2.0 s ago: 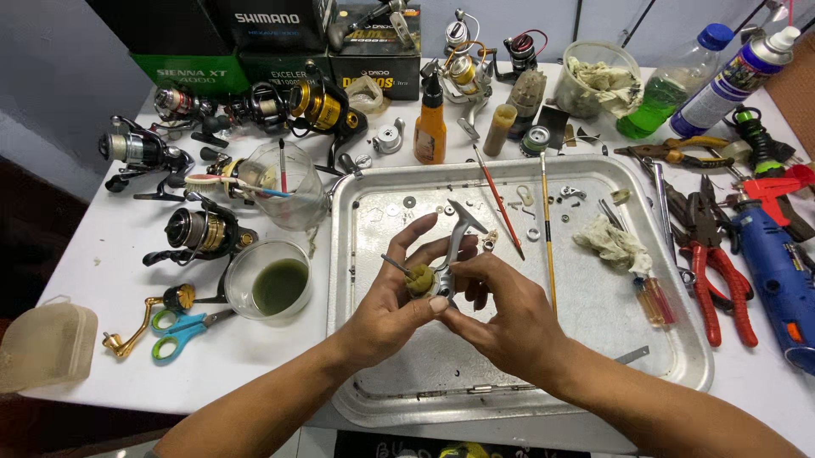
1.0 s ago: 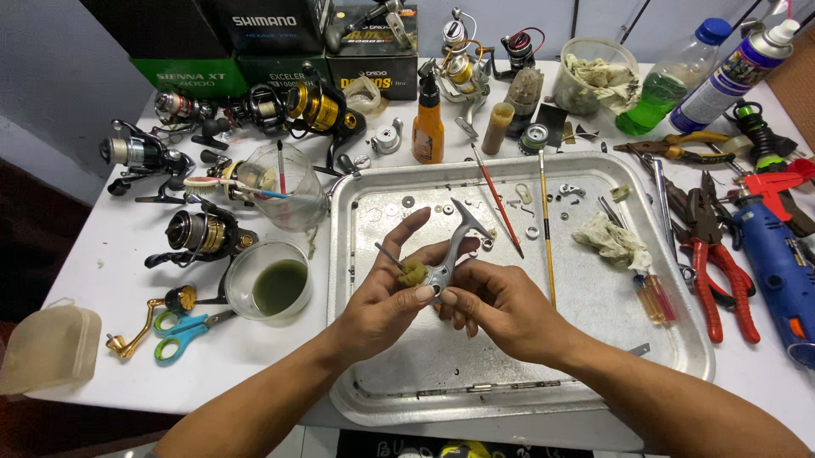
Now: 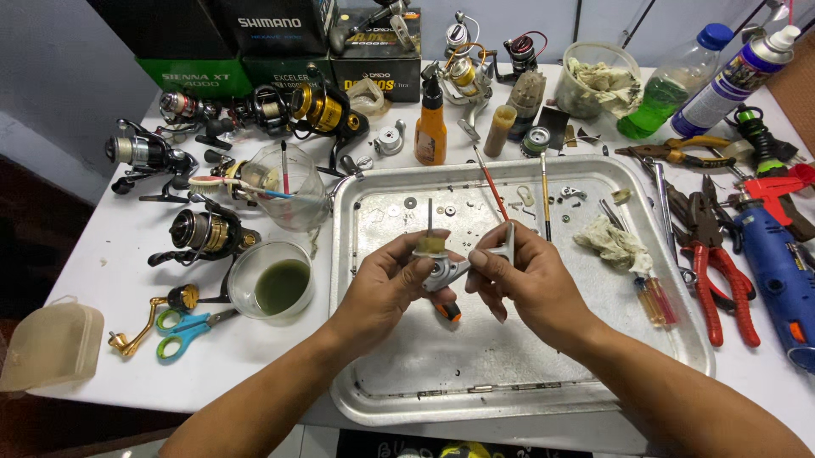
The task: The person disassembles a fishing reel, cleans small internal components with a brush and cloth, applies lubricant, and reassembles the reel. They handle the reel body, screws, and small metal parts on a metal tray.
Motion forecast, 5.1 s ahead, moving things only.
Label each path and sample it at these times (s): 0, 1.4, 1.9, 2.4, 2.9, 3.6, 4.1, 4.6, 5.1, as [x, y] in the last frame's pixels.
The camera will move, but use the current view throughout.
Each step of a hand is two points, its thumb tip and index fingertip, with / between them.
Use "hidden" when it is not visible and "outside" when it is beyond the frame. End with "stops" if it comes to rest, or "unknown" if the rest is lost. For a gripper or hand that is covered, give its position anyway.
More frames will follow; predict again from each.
left hand: [430, 259]/[446, 237] [442, 280]/[453, 250] [441, 285]/[451, 250] [446, 293]/[449, 250] [449, 290]/[443, 261] [445, 287]/[436, 263] [445, 285]/[438, 261] [447, 292]/[441, 264] [449, 296]/[442, 265]
right hand: [473, 253]/[475, 255] [468, 274]/[462, 267] [467, 277]/[466, 272] [473, 272]/[476, 285] [477, 265]/[473, 278] [476, 266]/[470, 269] [472, 267]/[470, 273] [475, 269]/[472, 285] [474, 271]/[469, 285]

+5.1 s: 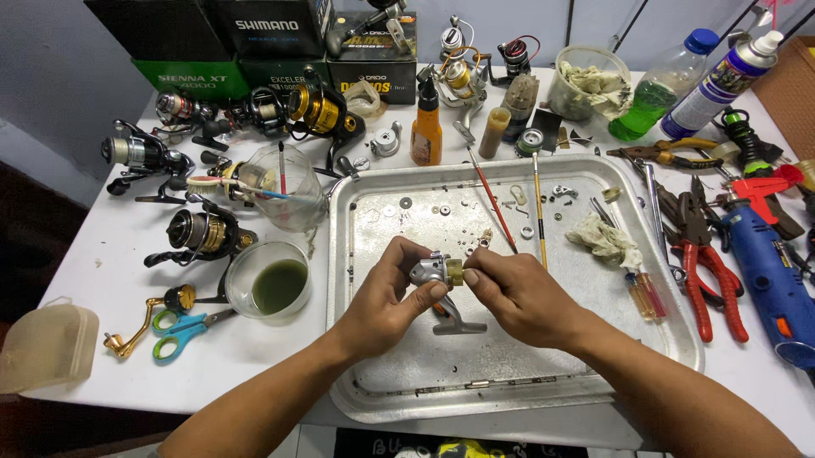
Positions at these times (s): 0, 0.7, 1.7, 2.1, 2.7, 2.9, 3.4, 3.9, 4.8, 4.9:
left hand: [446, 294]/[439, 263] [446, 296]/[441, 268] [442, 286]/[438, 264] [441, 285]/[438, 262] [440, 284]/[437, 261] [442, 285]/[439, 264] [441, 286]/[438, 265] [443, 292]/[440, 270] [404, 256]/[435, 251] [406, 258]/[438, 255]
right hand: [470, 269]/[465, 283] [472, 264]/[476, 296] [470, 272]/[469, 284] [470, 270]/[466, 281] [469, 268]/[466, 266] [471, 266]/[469, 280] [467, 273]/[463, 268] [473, 265]/[477, 301] [485, 284]/[481, 291] [483, 291]/[480, 287]

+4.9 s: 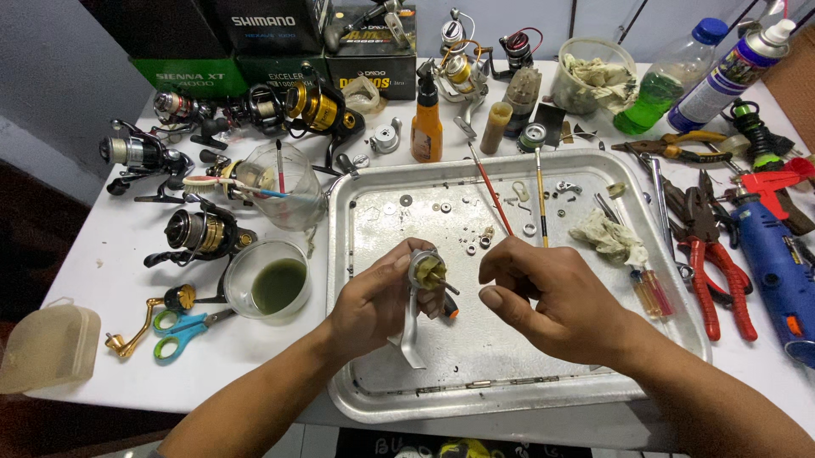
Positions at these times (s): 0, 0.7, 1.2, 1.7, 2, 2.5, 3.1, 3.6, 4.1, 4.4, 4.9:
left hand: [404, 257]/[438, 253] [420, 271]/[447, 258] [432, 289]/[435, 263] [432, 288]/[436, 263] [434, 289]/[437, 262] [432, 285]/[437, 262] stops
right hand: [483, 291]/[481, 286] [467, 292]/[460, 284] [466, 274]/[459, 305] [465, 278]/[459, 293] [464, 283]/[460, 278] [464, 284]/[463, 284] [464, 270]/[463, 307] [468, 270]/[456, 297] [465, 273]/[463, 294] [461, 280]/[461, 280] [466, 281]/[461, 276]

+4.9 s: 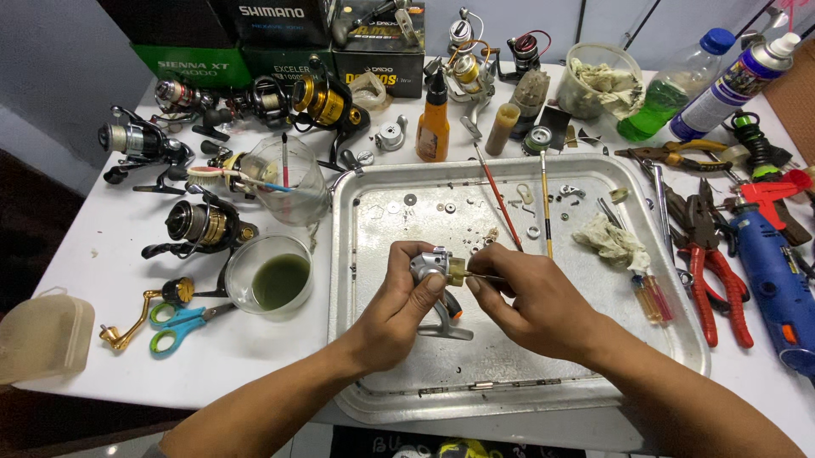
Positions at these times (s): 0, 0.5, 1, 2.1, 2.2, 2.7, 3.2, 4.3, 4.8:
silver fishing reel body: [433, 270] [439, 272] [431, 253] [333, 189] [331, 189] [338, 192] [342, 193] [439, 255] [440, 258]
left hand: [443, 280]/[447, 259] [444, 284]/[445, 260] [430, 255]/[418, 223] [331, 192]/[328, 172] [329, 191]/[326, 173] [337, 194]/[333, 173] [341, 196]/[338, 173] [450, 275]/[449, 233] [452, 276]/[452, 236]
right hand: [473, 280]/[467, 275] [475, 260]/[471, 298] [485, 248]/[477, 236] [383, 282]/[372, 275] [365, 273]/[360, 270] [344, 270]/[360, 270] [355, 265]/[364, 269] [460, 253]/[454, 241] [458, 254]/[455, 246]

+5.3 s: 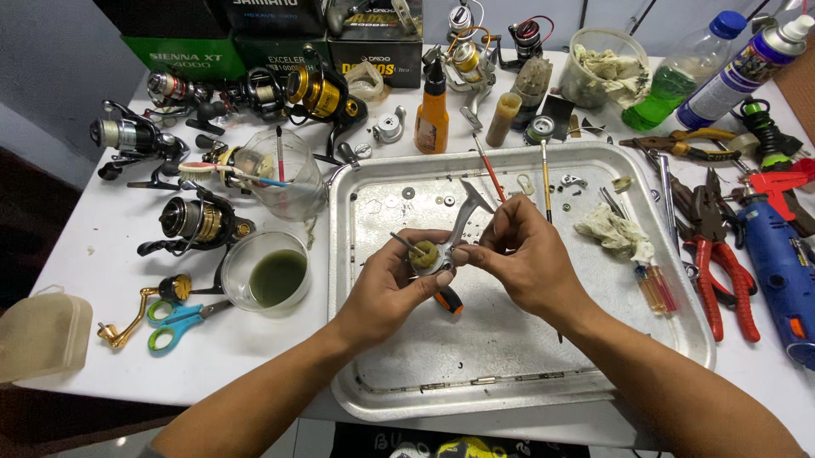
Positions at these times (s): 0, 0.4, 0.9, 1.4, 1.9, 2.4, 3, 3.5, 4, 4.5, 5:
silver fishing reel body: [438, 256] [403, 230] [349, 201] [325, 192] [331, 197] [356, 210] [399, 236] [404, 238] [409, 241] [398, 228] [352, 202]
left hand: [449, 276]/[450, 237] [408, 236]/[405, 210] [357, 206]/[342, 186] [338, 201]/[316, 165] [328, 210]/[322, 164] [336, 215]/[347, 166] [377, 234]/[397, 194] [381, 236]/[403, 200] [372, 229]/[408, 205] [379, 228]/[388, 188] [355, 216]/[339, 159]
right hand: [462, 249]/[501, 231] [457, 246]/[473, 235] [404, 274]/[407, 265] [355, 258]/[356, 248] [350, 256]/[358, 255] [404, 235]/[400, 232] [401, 251]/[393, 254] [404, 256]/[408, 254] [409, 259]/[418, 263] [425, 240]/[413, 229] [378, 303]/[390, 296]

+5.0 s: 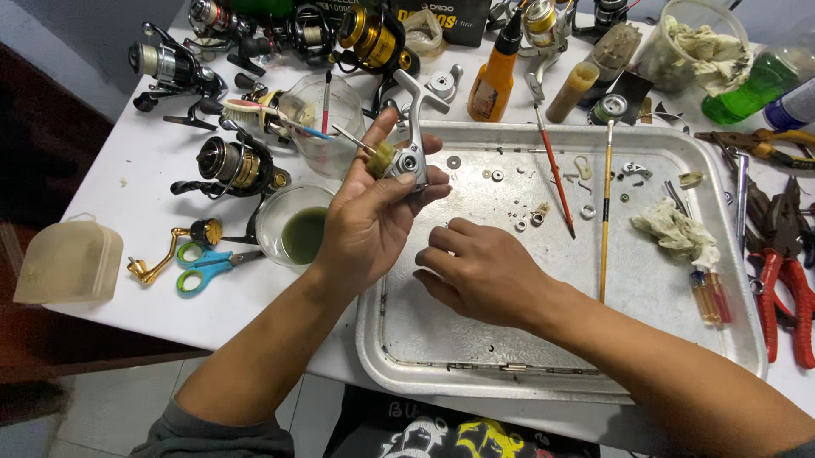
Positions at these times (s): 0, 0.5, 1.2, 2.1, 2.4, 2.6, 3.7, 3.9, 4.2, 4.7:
silver fishing reel body: [406, 162] [397, 154] [389, 152] [389, 153] [388, 153] [388, 152] [419, 173] [443, 192] [449, 194] [449, 196]
left hand: [410, 177]/[396, 112] [398, 183]/[383, 107] [369, 189]/[382, 107] [366, 182]/[383, 104] [357, 169]/[384, 102] [354, 168]/[384, 102] [386, 181]/[412, 122] [420, 203]/[439, 140] [430, 211]/[445, 144] [438, 206]/[442, 151]
right hand: [417, 272]/[431, 267] [426, 260]/[430, 255] [436, 245]/[441, 242] [443, 240]/[448, 238] [444, 241]/[448, 237] [442, 240]/[448, 239] [460, 223]/[469, 221] [456, 224]/[458, 213] [454, 217]/[459, 212] [449, 223]/[456, 214]

